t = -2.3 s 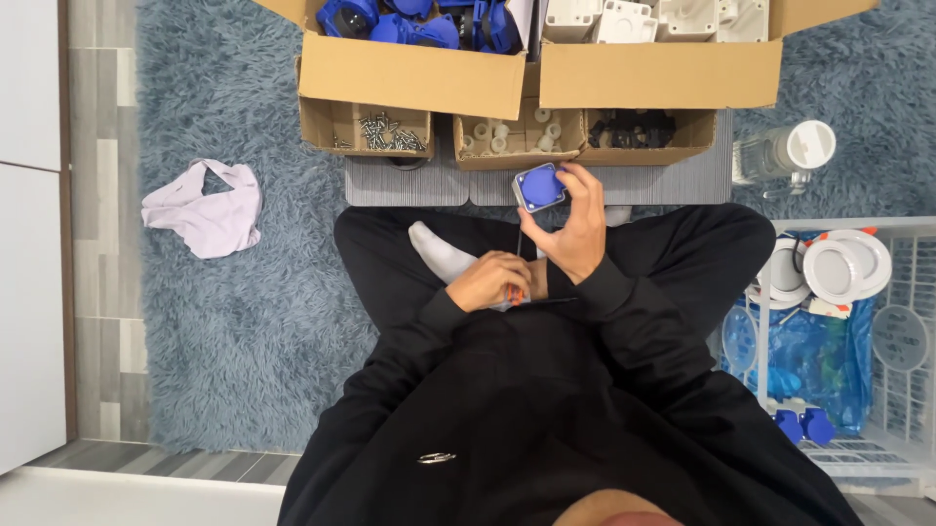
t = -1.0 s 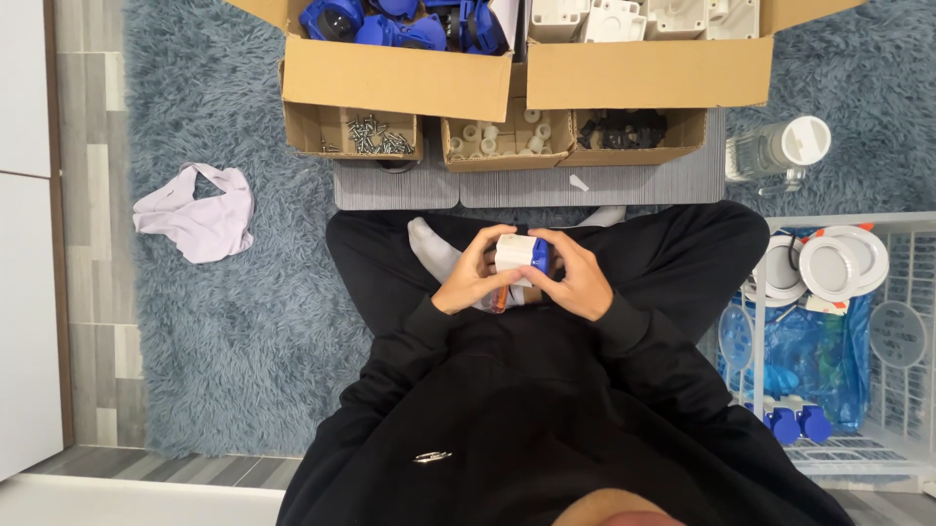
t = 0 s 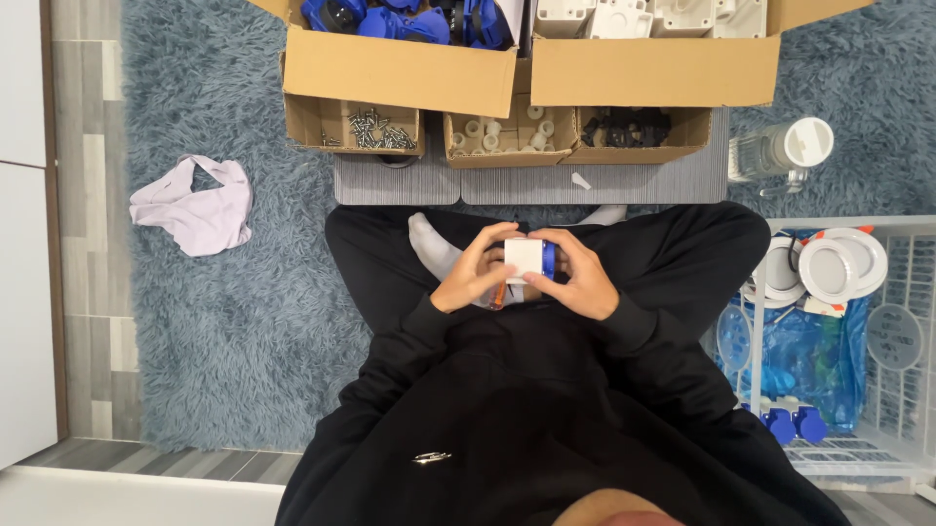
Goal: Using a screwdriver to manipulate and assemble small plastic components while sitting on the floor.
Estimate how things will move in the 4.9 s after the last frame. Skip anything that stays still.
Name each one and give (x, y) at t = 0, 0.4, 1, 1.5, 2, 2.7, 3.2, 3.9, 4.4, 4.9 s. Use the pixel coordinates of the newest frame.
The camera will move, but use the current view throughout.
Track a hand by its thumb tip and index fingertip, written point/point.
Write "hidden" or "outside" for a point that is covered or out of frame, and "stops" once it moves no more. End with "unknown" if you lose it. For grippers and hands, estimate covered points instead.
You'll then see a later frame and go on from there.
left hand: (516, 271)/(516, 225) (506, 254)/(521, 242) (521, 284)/(513, 221) (521, 275)/(522, 228) (520, 278)/(519, 229) (528, 298)/(524, 231) (518, 281)/(520, 236) (510, 273)/(521, 240) (524, 298)/(529, 249) (511, 273)/(520, 239)
right hand: (527, 277)/(532, 235) (520, 284)/(518, 255) (533, 267)/(541, 231) (538, 268)/(540, 225) (530, 281)/(534, 239) (540, 275)/(542, 236) (530, 296)/(534, 239) (528, 289)/(530, 249) (536, 272)/(533, 241) (529, 294)/(529, 261)

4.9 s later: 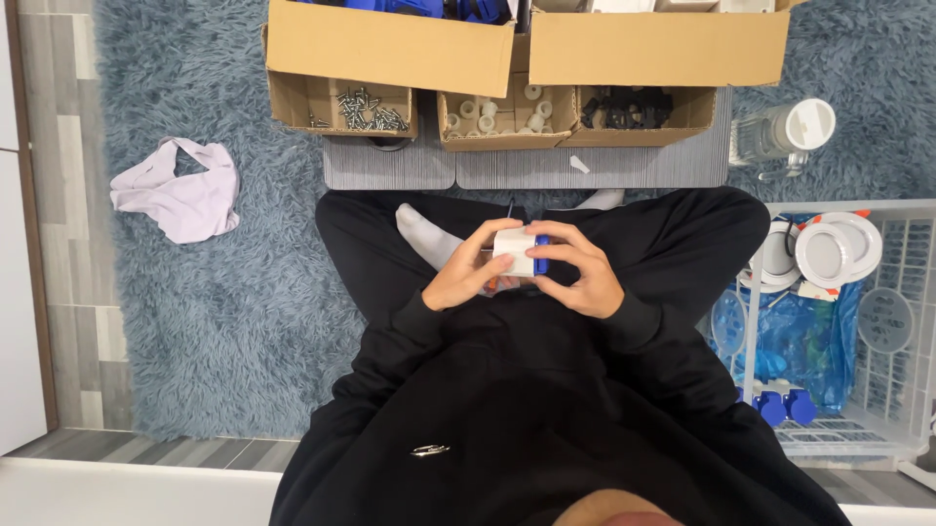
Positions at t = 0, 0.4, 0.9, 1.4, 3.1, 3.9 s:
assembled blue and white socket box: (519, 253) (527, 257) (525, 252) (532, 248) (844, 450) hidden
left hand: (507, 261)/(517, 226) (526, 288)/(526, 228) (512, 258)/(517, 227) (528, 278)/(527, 221) (543, 258)/(541, 242) (529, 244)/(526, 229)
right hand: (527, 282)/(527, 248) (536, 260)/(532, 229) (530, 277)/(530, 232) (541, 261)/(541, 214) (836, 448)/(838, 427) (744, 361)/(789, 364)

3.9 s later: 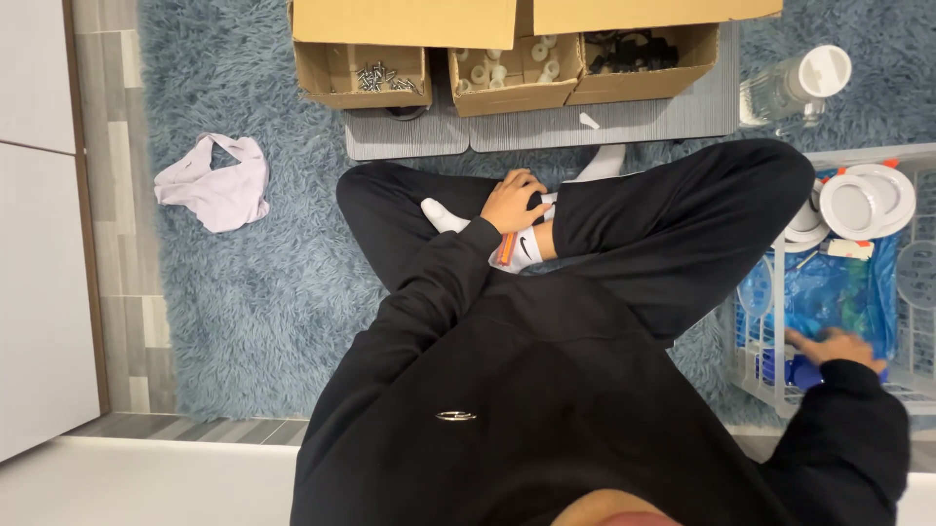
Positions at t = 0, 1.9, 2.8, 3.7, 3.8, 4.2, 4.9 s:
blue socket with black core: hidden hidden outside (541, 106) (540, 107) (543, 103) (566, 124)
left hand: (548, 206)/(544, 193) outside outside (550, 137)/(548, 126) (550, 135)/(548, 123) (556, 137)/(556, 119) (548, 149)/(536, 126)
right hand: (779, 327)/(829, 330) (685, 151)/(712, 147) (668, 167)/(700, 154) (621, 52)/(650, 87) (618, 53)/(648, 88) (617, 51)/(650, 92) (609, 38)/(656, 91)

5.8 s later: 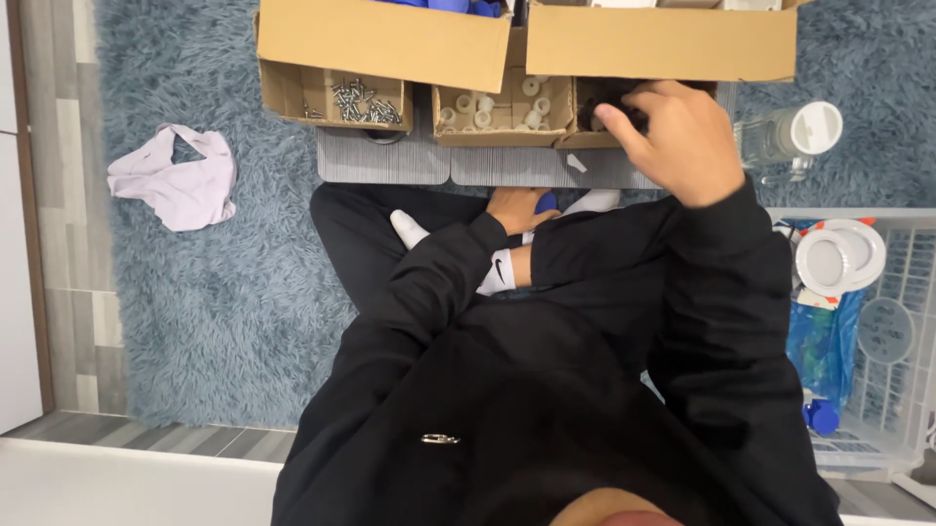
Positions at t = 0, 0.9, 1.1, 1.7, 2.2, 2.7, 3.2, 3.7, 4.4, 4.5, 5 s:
blue socket with black core: (544, 203) (515, 240) (505, 226) (498, 173) (507, 169) (511, 166) stops
thin black gasket: hidden (641, 100) (638, 107) (658, 125) (572, 180) (550, 184) (546, 184) (535, 202) (524, 202) (524, 214) (525, 186)
left hand: (556, 213)/(545, 190) (512, 258)/(517, 213) (507, 239)/(494, 206) (523, 194)/(489, 205) (528, 190)/(501, 198) (527, 184)/(503, 191) (526, 197)/(531, 185) (514, 203)/(521, 202) (507, 206)/(516, 209) (507, 206)/(516, 209) (508, 204)/(513, 197)
right hand: (606, 110)/(632, 110) (638, 114)/(640, 86) (637, 118)/(637, 89) (671, 121)/(677, 112) (590, 182)/(597, 167) (562, 197)/(570, 174) (557, 200)/(570, 171) (554, 200)/(554, 179) (537, 214)/(537, 205) (538, 216)/(537, 211) (535, 203)/(540, 197)

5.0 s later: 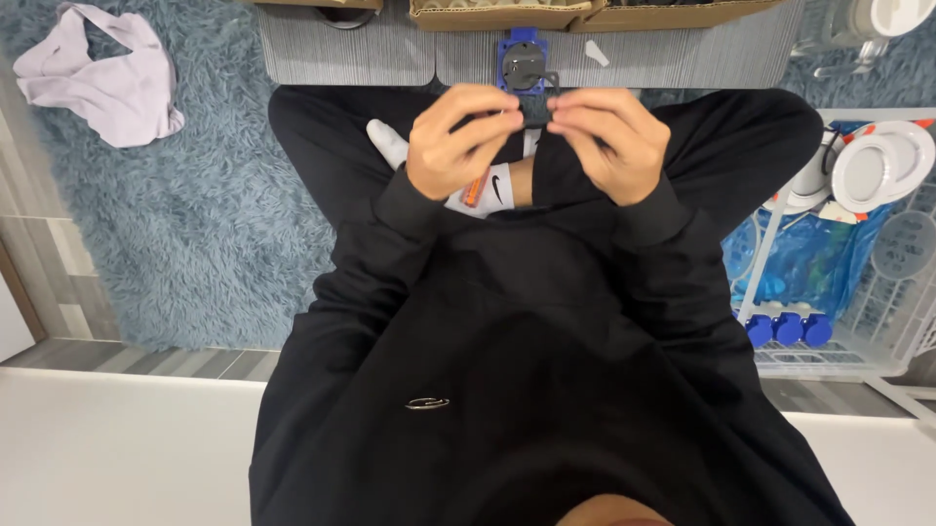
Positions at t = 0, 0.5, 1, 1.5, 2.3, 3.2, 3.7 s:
blue socket with black core: (522, 63) (534, 72) (535, 81) (535, 81) (534, 79) (540, 96) (548, 102)
thin black gasket: (537, 99) (533, 67) (533, 73) (533, 74) (533, 74) (538, 94) (545, 103)
left hand: (513, 124)/(520, 117) (508, 94)/(517, 86) (516, 95)/(521, 95) (516, 103)/(520, 103) (532, 102)/(505, 57) (533, 127)/(505, 73) (534, 133)/(519, 91)
right hand: (547, 122)/(555, 115) (555, 90)/(556, 82) (548, 90)/(547, 85) (550, 97)/(550, 95) (551, 96)/(550, 92) (578, 80)/(575, 65) (567, 98)/(574, 88)

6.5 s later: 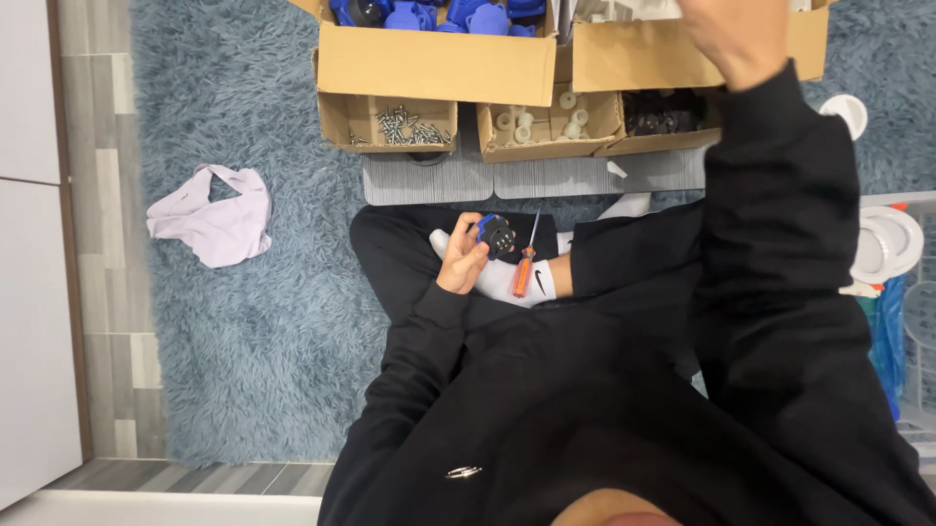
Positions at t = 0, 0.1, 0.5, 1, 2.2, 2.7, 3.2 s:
blue socket with black core: (496, 235) (494, 236) (511, 254) (569, 271) (553, 266) (522, 265) (481, 253)
white plastic housing: hidden hidden (615, 241) (555, 243) (552, 246) (532, 242) (501, 243)
left hand: (490, 244)/(482, 220) (490, 246)/(482, 219) (520, 278)/(504, 237) (582, 289)/(582, 260) (563, 279)/(546, 220) (522, 265)/(522, 225) (497, 250)/(490, 228)

